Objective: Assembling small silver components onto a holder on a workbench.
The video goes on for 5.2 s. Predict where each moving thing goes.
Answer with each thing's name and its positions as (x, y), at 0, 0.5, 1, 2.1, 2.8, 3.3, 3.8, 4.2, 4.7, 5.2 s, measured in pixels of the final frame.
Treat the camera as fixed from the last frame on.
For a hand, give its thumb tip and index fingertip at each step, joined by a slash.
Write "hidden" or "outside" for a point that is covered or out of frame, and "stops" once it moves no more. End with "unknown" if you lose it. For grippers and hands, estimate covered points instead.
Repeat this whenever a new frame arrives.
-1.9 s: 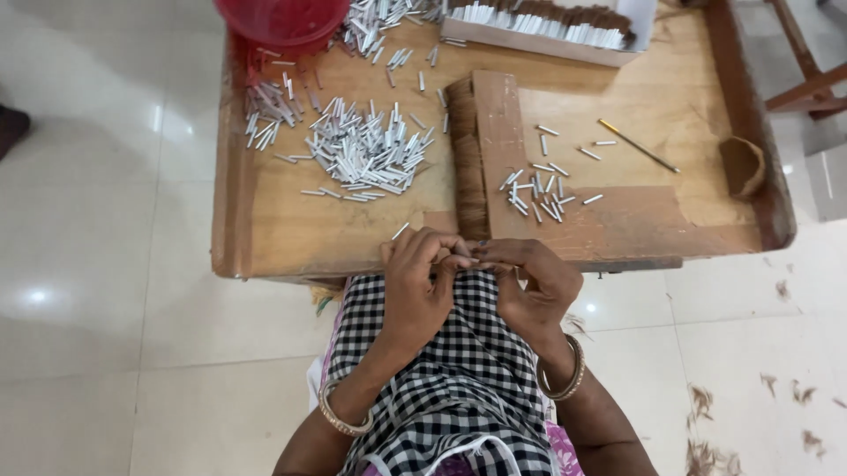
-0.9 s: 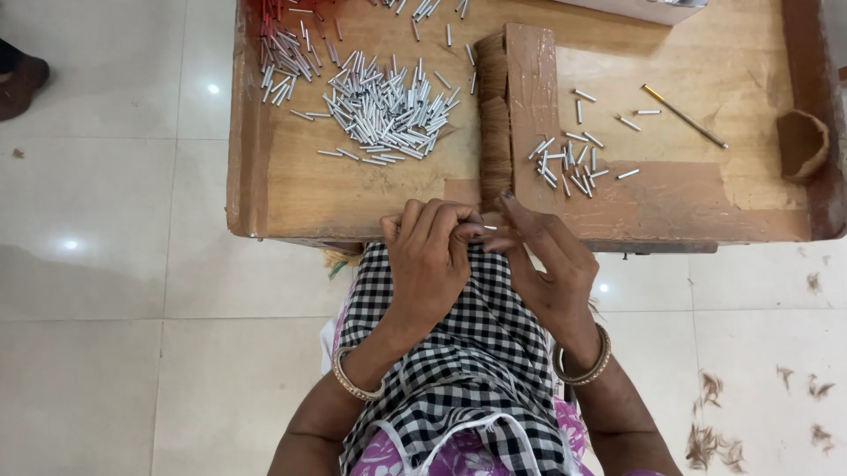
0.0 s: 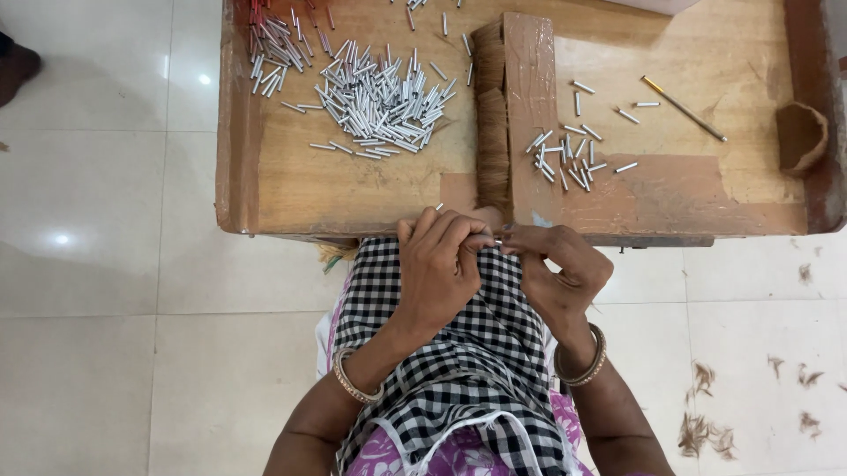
small silver tube: (439, 208) (426, 221) hidden (437, 206) (490, 241) (484, 236) (475, 233) (487, 243) (527, 178) (527, 178)
left hand: (476, 233)/(479, 237) (486, 240)/(468, 181) (485, 202)/(484, 183) (492, 235)/(489, 231) (480, 236)/(478, 235) (466, 230)/(465, 228) (466, 227)/(463, 225) (468, 232)/(469, 239) (494, 255)/(467, 196) (490, 206)/(489, 188)
right hand: (523, 238)/(514, 233) (519, 199)/(520, 189) (498, 201)/(501, 192) (521, 233)/(507, 225) (514, 238)/(510, 235) (520, 237)/(506, 228) (506, 239)/(491, 220) (516, 238)/(502, 236) (505, 211)/(505, 201) (504, 204)/(508, 198)

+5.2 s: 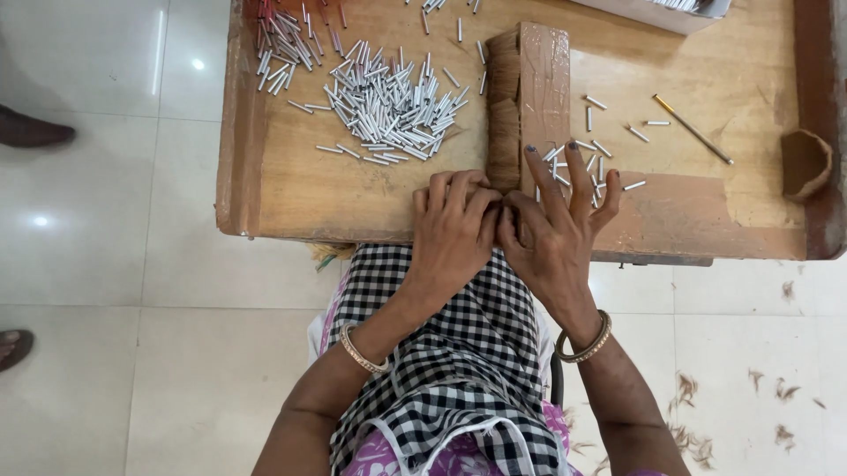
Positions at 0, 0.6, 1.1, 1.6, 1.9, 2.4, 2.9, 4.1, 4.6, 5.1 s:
small silver tube: (328, 149) (328, 149) (328, 149) (353, 174) (478, 245) (479, 243) (469, 239) (488, 254) (492, 256) (495, 258)
left hand: (494, 213)/(494, 195) (501, 229)/(498, 220) (487, 242)/(485, 236) (358, 177)/(357, 169) (466, 240)/(467, 233) (461, 233)/(462, 229) (453, 231)/(455, 224) (465, 244)/(473, 246) stops
right hand: (508, 212)/(513, 207) (519, 236)/(526, 210) (516, 241)/(504, 234) (490, 232)/(481, 237) (507, 240)/(503, 240) (516, 241)/(502, 233) (502, 244)/(484, 225) (515, 247)/(508, 248) (515, 251)/(511, 247) (513, 258)/(513, 253)

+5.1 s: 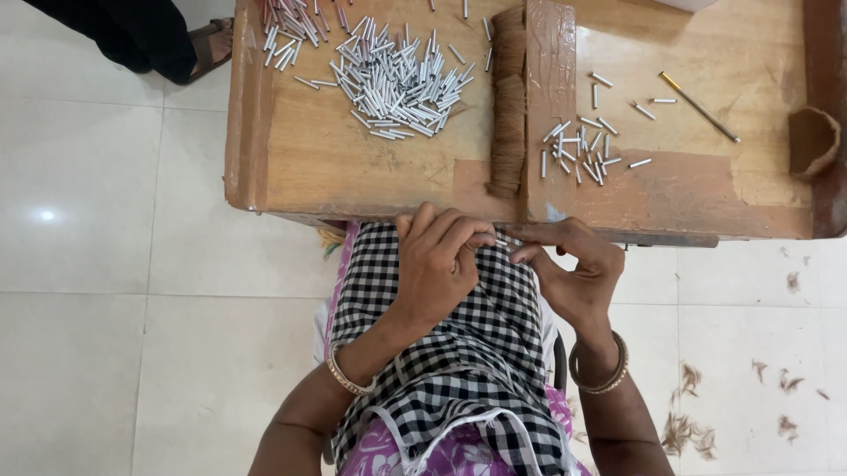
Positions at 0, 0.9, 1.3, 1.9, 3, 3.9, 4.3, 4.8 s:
small silver tube: (502, 242) hidden hidden hidden (586, 218) stops
small silver tube: hidden hidden hidden hidden (388, 166) (445, 203) (504, 246) (494, 237)
left hand: (469, 233)/(483, 234) (491, 231)/(468, 169) (497, 196)/(498, 177) (510, 211)/(508, 205) (380, 159)/(380, 147) (428, 208)/(439, 199) (491, 237)/(487, 240) (475, 229)/(472, 224)
right hand: (519, 243)/(520, 238) (512, 195)/(513, 186) (512, 194)/(518, 191) (529, 217)/(540, 195) (512, 223)/(498, 226) (516, 238)/(512, 234) (524, 240)/(523, 241) (520, 241)/(513, 224)

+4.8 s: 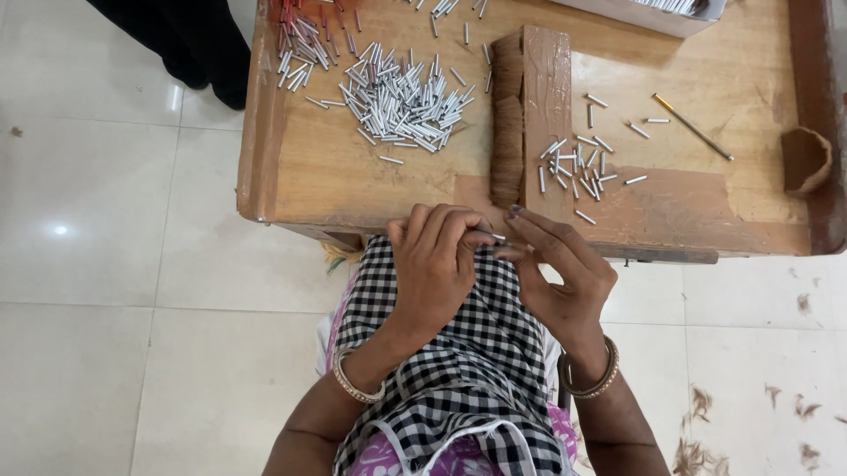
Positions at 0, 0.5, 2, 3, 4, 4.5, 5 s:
small silver tube: (498, 237) (495, 234) (540, 188) stops
small silver tube: (392, 160) (392, 160) (392, 160) (392, 160) (393, 172) (488, 236) (478, 229)
left hand: (480, 230)/(477, 224) (475, 227)/(473, 226) (493, 241)/(474, 183) (517, 215)/(513, 211) (399, 174)/(395, 165) (476, 233)/(477, 231) (465, 223)/(461, 221)
right hand: (523, 240)/(515, 222) (514, 243)/(505, 214) (510, 203)/(513, 201) (530, 229)/(544, 202) (516, 231)/(502, 225) (518, 232)/(509, 225) (507, 232)/(494, 211)

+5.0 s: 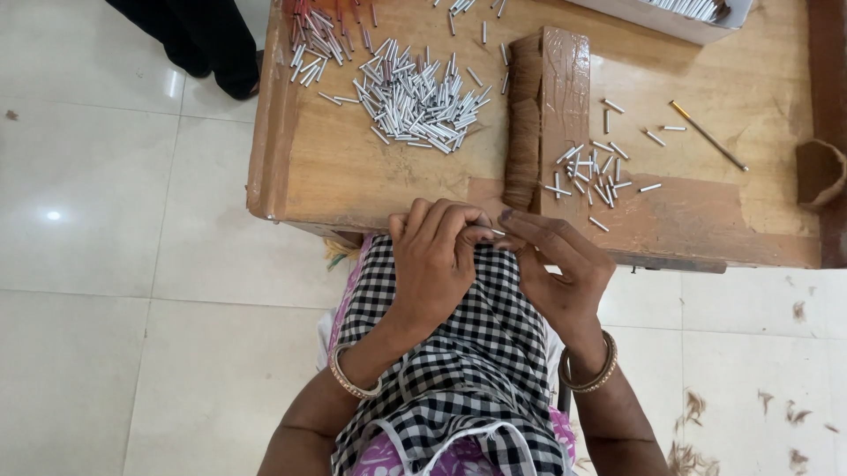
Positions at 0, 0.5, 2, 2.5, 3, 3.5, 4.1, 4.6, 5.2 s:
small silver tube: hidden hidden hidden hidden hidden hidden (468, 191) (521, 242) (506, 228)
left hand: (481, 225)/(477, 223) (477, 226)/(476, 224) (510, 223)/(493, 154) (513, 202)/(512, 182) (529, 214)/(524, 210) (518, 233)/(516, 225) (450, 196)/(455, 187) (501, 235)/(506, 233) (491, 225)/(492, 219)
right hand: (524, 237)/(513, 215) (516, 238)/(507, 211) (532, 195)/(531, 185) (536, 204)/(539, 187) (545, 228)/(552, 202) (550, 234)/(537, 222) (539, 234)/(531, 226) (545, 238)/(544, 236) (536, 242)/(528, 222)

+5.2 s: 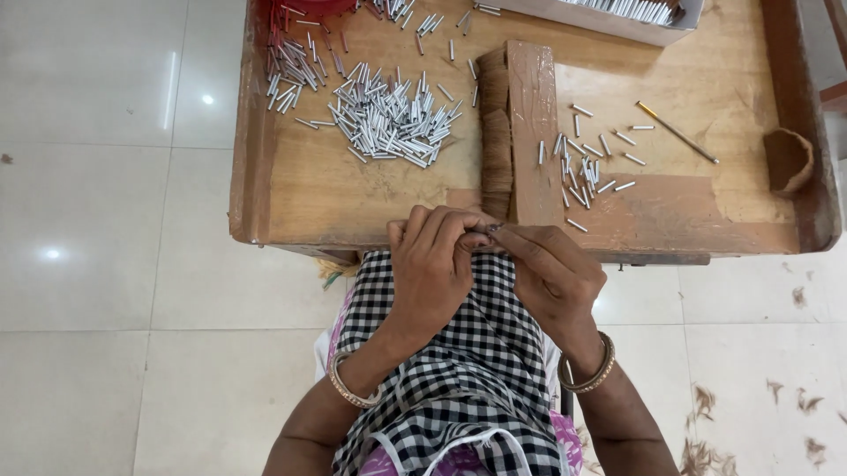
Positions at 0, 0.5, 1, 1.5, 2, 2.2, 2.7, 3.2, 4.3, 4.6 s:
small silver tube: (487, 233) (486, 237) (486, 242) (498, 250) (494, 255) (492, 265) (509, 190) stops
left hand: (473, 230)/(473, 225) (474, 235)/(472, 228) (471, 239)/(472, 237) (478, 242)/(483, 244) (466, 248)/(475, 255) (471, 256)/(480, 263) (488, 243)/(470, 189) (491, 211)/(490, 195) (490, 238)/(485, 232) (404, 176)/(405, 167)
right hand: (517, 244)/(505, 224) (510, 237)/(499, 223) (514, 240)/(503, 230) (520, 250)/(511, 243) (519, 256)/(511, 245) (517, 260)/(505, 259) (507, 211)/(508, 200) (506, 217)/(509, 206) (513, 240)/(507, 235) (526, 237)/(509, 232)

